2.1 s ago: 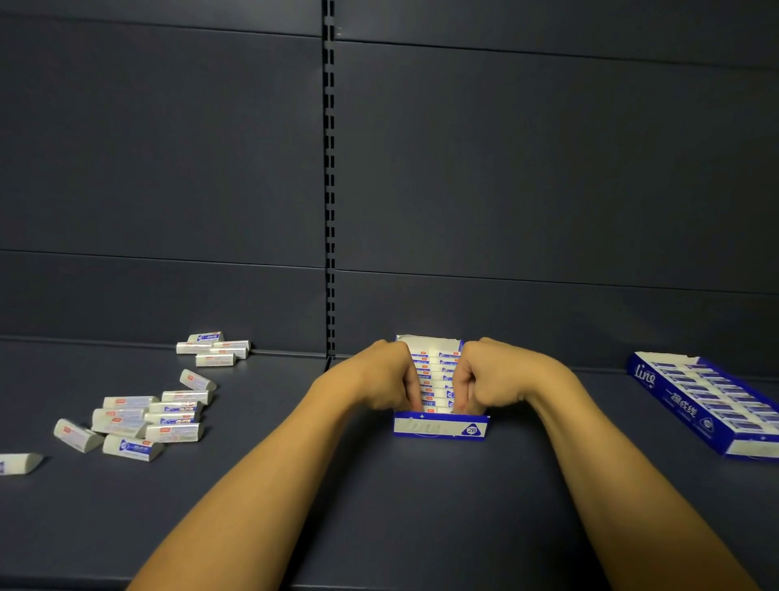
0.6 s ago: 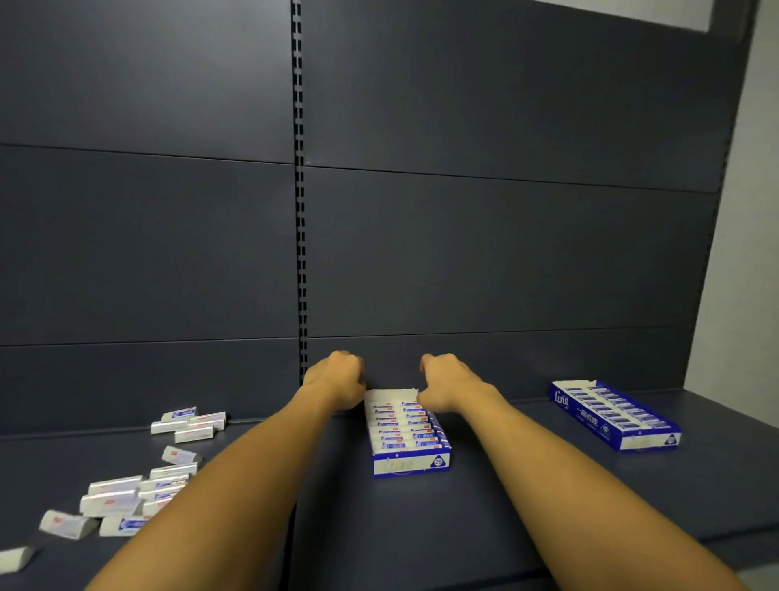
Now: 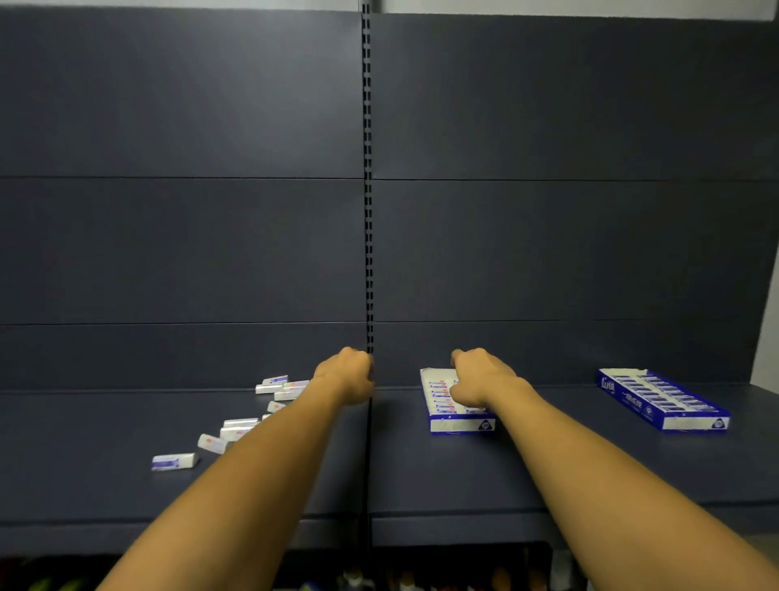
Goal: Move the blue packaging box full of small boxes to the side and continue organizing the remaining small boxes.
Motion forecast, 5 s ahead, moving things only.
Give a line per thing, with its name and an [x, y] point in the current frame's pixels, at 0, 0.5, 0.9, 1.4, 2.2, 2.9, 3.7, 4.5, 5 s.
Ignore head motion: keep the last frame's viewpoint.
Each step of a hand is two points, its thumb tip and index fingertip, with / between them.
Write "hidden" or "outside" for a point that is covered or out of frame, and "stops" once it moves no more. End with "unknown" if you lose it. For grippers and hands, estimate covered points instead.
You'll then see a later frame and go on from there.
small white eraser box: [275, 380] [275, 380] [275, 380] [275, 380] [275, 380] [279, 385] [258, 372] [238, 376] [250, 364]
small white eraser box: [273, 425] [273, 425] [273, 425] [273, 425] [273, 425] [273, 425] [273, 425] [277, 430] [292, 380]
left hand: [362, 380]/[365, 375] [263, 416]/[266, 411] [184, 420]/[195, 408] [150, 414]/[168, 409] [252, 370]/[259, 372] [266, 375]/[269, 377] [248, 372]/[253, 369] [225, 378]/[232, 374] [240, 367]/[241, 365]
right hand: [462, 388]/[459, 370] [408, 421]/[405, 405] [325, 414]/[323, 398] [280, 416]/[281, 402] [326, 374]/[321, 364] [330, 380]/[328, 370] [308, 388]/[304, 387] [274, 426]/[274, 419] [297, 388]/[298, 381]

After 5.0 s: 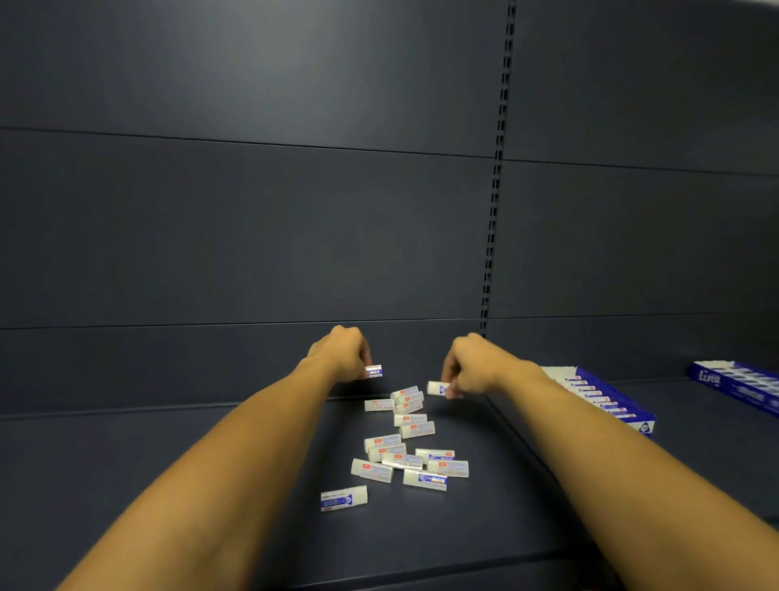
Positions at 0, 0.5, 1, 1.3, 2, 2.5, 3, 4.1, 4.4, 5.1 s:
small white eraser box: [372, 370] [439, 390] [543, 400] [594, 408] [583, 375] [556, 362] [560, 367] [554, 371] [555, 379] [554, 380]
small white eraser box: [441, 389] [506, 400] [639, 424] [714, 435] [674, 388] [613, 366] [607, 357] [582, 366] [575, 373] [571, 378]
left hand: [362, 375]/[366, 372] [428, 391]/[431, 387] [529, 401]/[530, 394] [581, 410]/[579, 402] [579, 379]/[569, 373] [555, 370]/[547, 361] [560, 374]/[551, 366] [552, 378]/[543, 372] stops
right hand: [450, 398]/[448, 389] [516, 406]/[516, 400] [653, 435]/[652, 423] [723, 448]/[723, 434] [679, 394]/[682, 389] [614, 377]/[617, 367] [608, 367]/[610, 358] [585, 373]/[579, 366] [578, 378]/[571, 369] [574, 375]/[567, 371]

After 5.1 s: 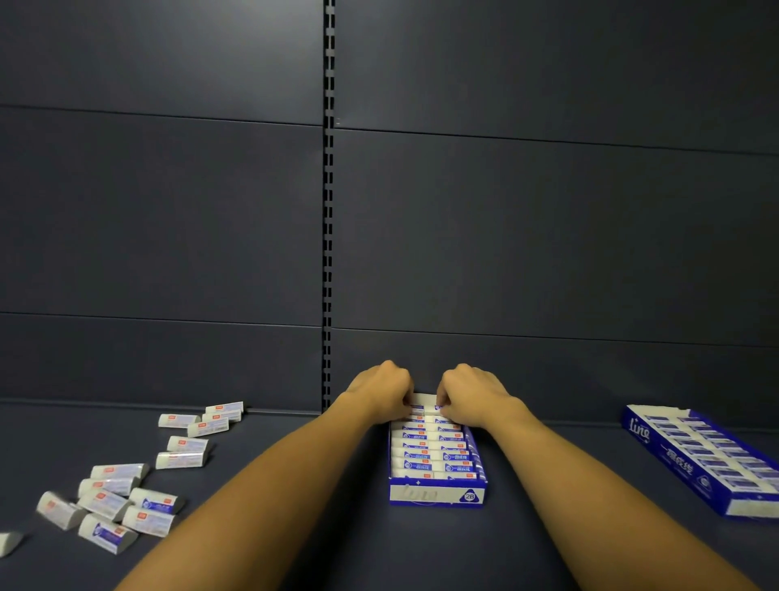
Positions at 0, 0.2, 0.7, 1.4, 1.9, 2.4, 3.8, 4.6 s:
left hand: [408, 406]/[406, 398] [406, 400]/[405, 396] [372, 376]/[370, 377] [324, 442]/[322, 439] [171, 469]/[184, 451] outside/[37, 442] [149, 407]/[164, 396] [156, 420]/[159, 412]
right hand: [440, 407]/[438, 400] [445, 403]/[440, 393] [465, 403]/[464, 378] [472, 470]/[474, 434] [358, 496]/[363, 450] [205, 479]/[219, 441] [227, 415]/[219, 397] [216, 420]/[215, 413]

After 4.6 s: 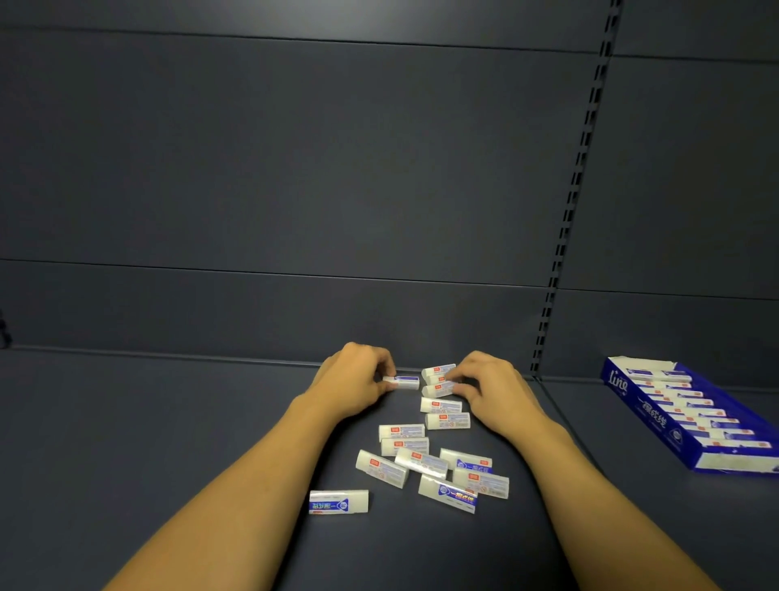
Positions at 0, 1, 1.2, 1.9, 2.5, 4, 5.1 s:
small white eraser box: [402, 381] [396, 365] [409, 352] [551, 379] [698, 434] [649, 370] [648, 376]
small white eraser box: [439, 389] [457, 373] [481, 364] [718, 421] outside [693, 360] [684, 372]
left hand: [391, 381]/[390, 374] [386, 373]/[396, 361] [397, 355]/[406, 345] [525, 378]/[538, 374] [663, 426]/[675, 424] [637, 373]/[637, 361] [637, 376]/[634, 366]
right hand: [453, 382]/[446, 375] [468, 377]/[456, 361] [492, 371]/[480, 357] [765, 438]/[728, 407] outside [693, 370]/[694, 356] [684, 379]/[680, 362]

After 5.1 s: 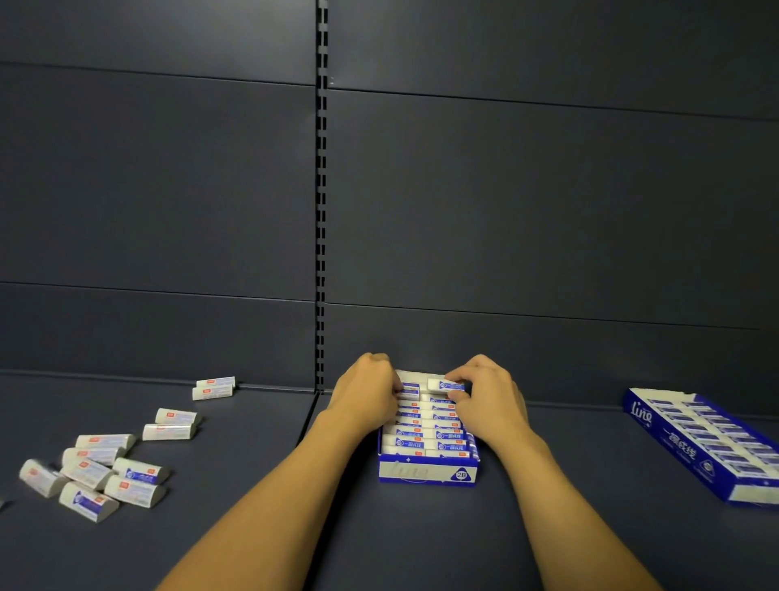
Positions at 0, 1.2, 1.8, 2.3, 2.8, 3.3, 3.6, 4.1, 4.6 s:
left hand: [393, 388]/[400, 379] [359, 373]/[367, 363] [266, 375]/[268, 373] [121, 404]/[133, 395] outside outside outside outside outside
right hand: [442, 392]/[446, 375] [438, 397]/[441, 380] [411, 383]/[413, 366] [332, 403]/[332, 396] [162, 442]/[169, 432] [115, 430]/[127, 413] [129, 404]/[139, 388] [128, 413]/[114, 416] [20, 481]/[28, 469]

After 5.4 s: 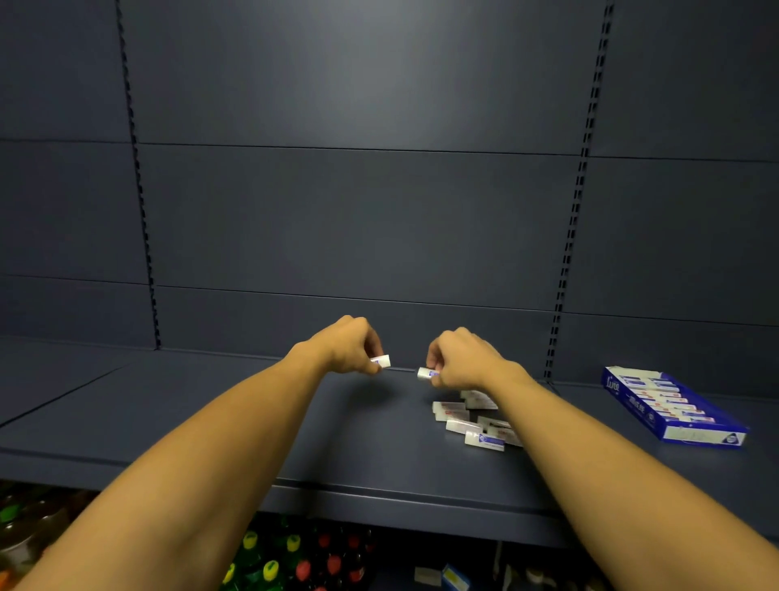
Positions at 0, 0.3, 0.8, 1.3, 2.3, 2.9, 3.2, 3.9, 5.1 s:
small white eraser box: [380, 362] [414, 358] [507, 377] [630, 398] [647, 358] [639, 372] [638, 375] [643, 386] [644, 392]
small white eraser box: [430, 373] [476, 370] [591, 400] [736, 424] [715, 379] [685, 375] [675, 376] [668, 382] [658, 393]
left hand: [374, 371]/[378, 366] [410, 367]/[411, 359] [500, 385]/[499, 377] [623, 407]/[617, 396] [645, 371]/[639, 361] [634, 363]/[624, 360] [632, 368]/[627, 367] [638, 383]/[629, 381] [638, 387]/[629, 382]
right hand: [438, 381]/[433, 373] [485, 378]/[480, 370] [609, 409]/[597, 402] [759, 442]/[741, 419] [717, 388]/[720, 376] [690, 380]/[692, 372] [681, 381]/[682, 373] [674, 388]/[673, 378] [665, 396]/[664, 385]

